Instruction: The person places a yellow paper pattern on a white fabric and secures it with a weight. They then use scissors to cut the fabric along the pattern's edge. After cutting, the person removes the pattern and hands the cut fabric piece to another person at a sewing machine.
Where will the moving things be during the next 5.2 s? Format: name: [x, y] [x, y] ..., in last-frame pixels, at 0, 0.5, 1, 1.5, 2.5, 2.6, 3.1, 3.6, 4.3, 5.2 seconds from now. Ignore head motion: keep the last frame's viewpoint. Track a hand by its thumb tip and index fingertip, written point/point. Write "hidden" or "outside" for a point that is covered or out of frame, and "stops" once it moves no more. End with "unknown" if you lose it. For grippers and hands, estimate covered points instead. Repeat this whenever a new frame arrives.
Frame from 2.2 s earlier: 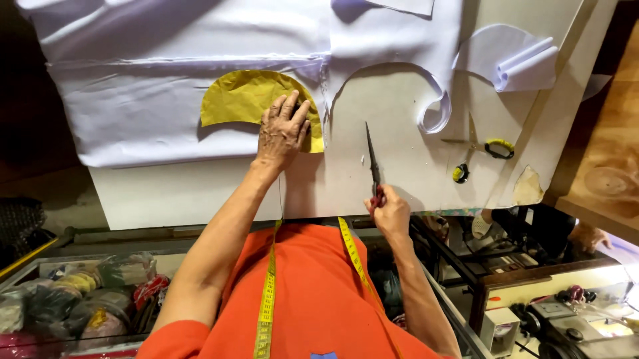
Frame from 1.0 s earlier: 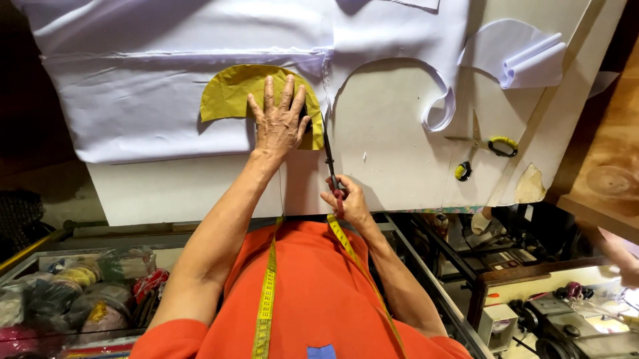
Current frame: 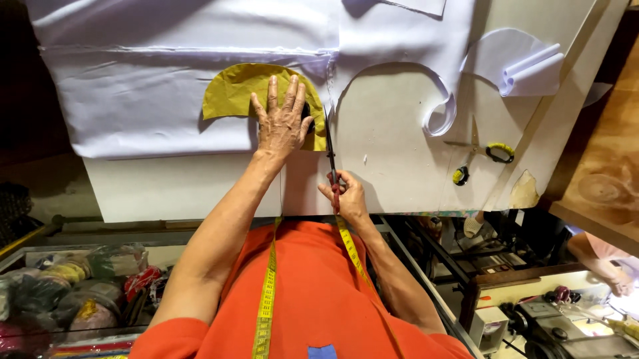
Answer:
red-handled scissors: [332, 165] [338, 159] [337, 147] [338, 135] [340, 110] [339, 105] [339, 91] [333, 72] [317, 58] [292, 40]
left hand: [310, 118]/[303, 85] [311, 118]/[303, 85] [310, 118]/[301, 85] [311, 119]/[300, 84] [288, 98]/[277, 74] [287, 96]/[275, 73] [275, 97]/[265, 71] [273, 92]/[253, 70] [267, 90]/[243, 72] [240, 91]/[226, 73]
right hand: [319, 185]/[328, 176] [328, 185]/[334, 176] [329, 175]/[336, 165] [335, 165]/[339, 153] [346, 143]/[348, 127] [347, 135]/[349, 120] [350, 122]/[350, 106] [349, 103]/[349, 87] [336, 86]/[328, 66] [319, 56]/[305, 37]

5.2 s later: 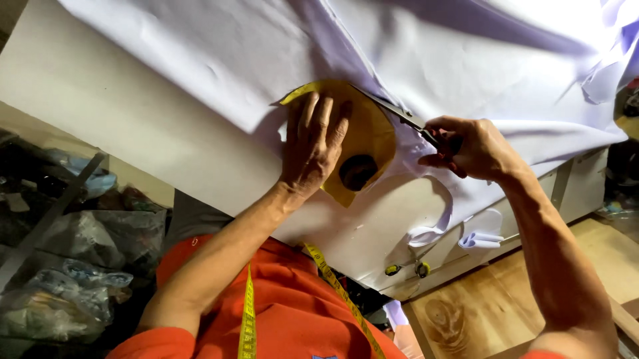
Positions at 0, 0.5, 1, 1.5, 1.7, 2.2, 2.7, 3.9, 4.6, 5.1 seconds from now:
red-handled scissors: [414, 125] [413, 108] [412, 89] [402, 77] [393, 72] [380, 69] [366, 73] [312, 73] [291, 93] [284, 110]
left hand: [340, 127]/[348, 103] [341, 124]/[337, 102] [337, 125]/[332, 100] [330, 123]/[330, 104] [332, 123]/[330, 103] [330, 127]/[330, 104] [325, 129]/[331, 104] [326, 124]/[330, 99] [333, 130]/[330, 99] [340, 136]/[332, 115]
right hand: [425, 166]/[426, 135] [430, 152]/[426, 116] [441, 126]/[433, 90] [442, 112]/[430, 78] [429, 102]/[416, 68] [418, 96]/[403, 59] [406, 93]/[390, 62] [359, 86]/[332, 61] [339, 115]/[322, 91] [324, 132]/[326, 108]

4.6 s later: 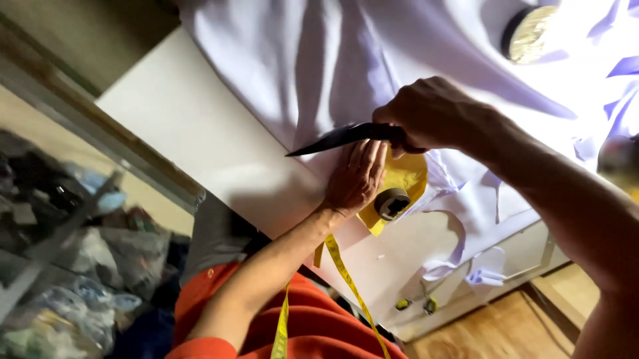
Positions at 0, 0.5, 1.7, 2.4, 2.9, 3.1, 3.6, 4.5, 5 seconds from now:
red-handled scissors: [355, 134] [349, 147] [315, 315] [317, 326] [296, 317] [296, 312] [287, 290] [284, 282] [288, 271]
yellow paper pattern: [401, 175] [401, 175] [401, 175] [389, 227] [394, 257] [402, 268] stops
round black weight: [391, 203] [391, 203] [391, 203] [410, 241] [430, 269] [440, 288] stops
curved white fabric piece: hidden hidden [347, 193] [345, 242] [343, 226] stops
left hand: [383, 166]/[387, 141] [385, 173]/[380, 154] [347, 196]/[386, 189] [338, 237]/[366, 225] [318, 229]/[357, 227] [319, 235]/[359, 228] [320, 236]/[359, 226] [320, 235]/[359, 226] [319, 239]/[340, 238]
right hand: [396, 155]/[382, 134] [381, 168]/[384, 148] [286, 327]/[297, 320] [291, 335]/[300, 329] [273, 330]/[280, 318] [278, 324]/[276, 316] [263, 310]/[271, 296] [259, 302]/[267, 292] [261, 287]/[272, 279]

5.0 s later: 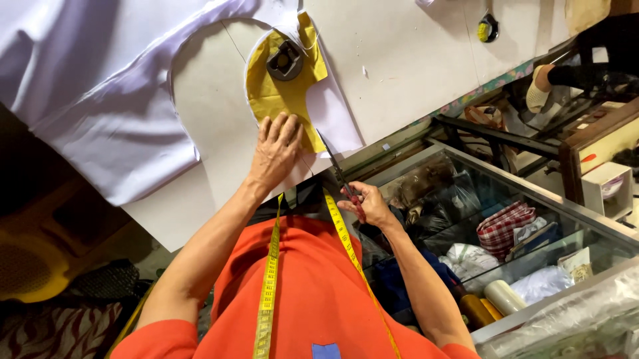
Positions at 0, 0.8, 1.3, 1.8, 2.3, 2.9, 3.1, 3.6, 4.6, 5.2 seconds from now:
red-handled scissors: [341, 177] [341, 176] [336, 171] [332, 166] [334, 163] [347, 159] [346, 158] [341, 152] [332, 150] [329, 144]
yellow paper pattern: [287, 92] [287, 92] [287, 92] [287, 92] [287, 92] [287, 92] [287, 92] [303, 97] [306, 92] [335, 53]
curved white fabric piece: [313, 106] [313, 106] [313, 106] hidden hidden hidden hidden hidden [317, 137] [311, 92]
left hand: [303, 145]/[302, 127] [304, 154]/[307, 126] [304, 153]/[306, 125] [299, 148]/[307, 125] [304, 149]/[311, 128] [322, 160]/[329, 133] [321, 167]/[328, 134] [335, 163]/[327, 132] [306, 145]/[317, 119] [327, 74]/[332, 64]
right hand: [338, 206]/[341, 192] [344, 206]/[344, 196] [337, 203]/[338, 188] [334, 197]/[333, 185] [334, 194]/[335, 184] [342, 188]/[347, 178] [341, 186]/[346, 177] [334, 179]/[341, 172] [325, 174]/[332, 166] [314, 168]/[325, 163]

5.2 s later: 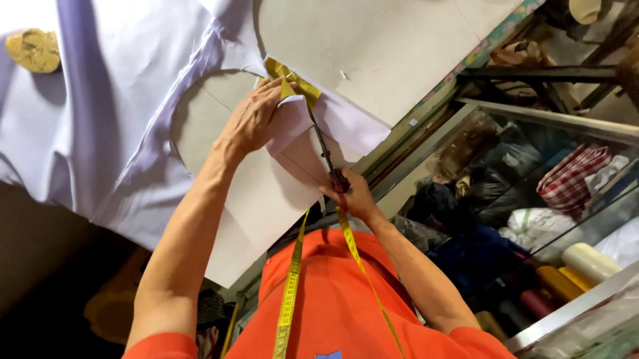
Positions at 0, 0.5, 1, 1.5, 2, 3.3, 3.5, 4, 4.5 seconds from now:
red-handled scissors: [329, 160] [337, 154] [329, 151] [324, 146] [322, 137] [382, 28] [379, 22] [403, 35] [403, 35]
yellow paper pattern: [291, 86] [305, 83] [306, 83] [308, 83] [308, 83] [315, 127] [334, 126] [345, 131] [330, 66]
round black weight: [276, 107] [276, 107] [276, 107] [276, 107] [276, 107] [276, 107] [276, 107] [297, 110] [247, 147]
curved white fabric piece: [290, 122] [305, 116] [307, 117] [309, 117] [307, 119] [319, 86] stops
left hand: [293, 105]/[298, 91] [291, 98]/[297, 83] [290, 99]/[297, 83] [293, 99]/[296, 95] [293, 100]/[296, 96] [393, 148]/[383, 118] [323, 135]/[318, 122] [316, 116]/[278, 107] [264, 143]/[233, 147]
right hand: [321, 188]/[331, 179] [330, 183]/[338, 174] [317, 179]/[326, 176] [308, 170]/[317, 166] [308, 161]/[316, 158] [410, 64]/[412, 43] [411, 55]/[408, 28] [316, 96]/[319, 83] [358, 29]/[351, 25]

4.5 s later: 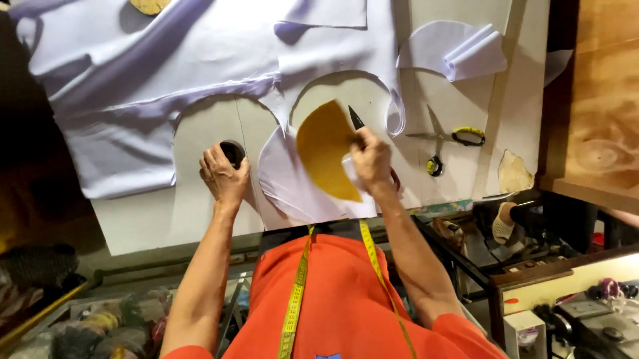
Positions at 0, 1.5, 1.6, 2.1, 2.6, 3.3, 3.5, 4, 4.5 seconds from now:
yellow paper pattern: [326, 150] [352, 141] stops
curved white fabric piece: [288, 182] [297, 194] [299, 194] [323, 176] [364, 115] [410, 97] [445, 96] [445, 98] [562, 144]
folded curved white fabric piece: [454, 50] [459, 47] [458, 45] [471, 56] [558, 100] outside outside [605, 260] [565, 253]
left hand: [245, 161]/[221, 148] [290, 189]/[282, 188] [292, 191]/[285, 186] [324, 184]/[321, 195] [369, 125]/[358, 146] [406, 110]/[395, 111] [461, 90]/[445, 107] [460, 97]/[434, 117] [538, 186]/[597, 156]
right hand: [355, 144]/[353, 138] [481, 70]/[478, 71] [481, 66]/[475, 62] [499, 96]/[496, 88] [575, 97]/[567, 92] outside outside [616, 193]/[605, 197] [588, 192]/[581, 196]

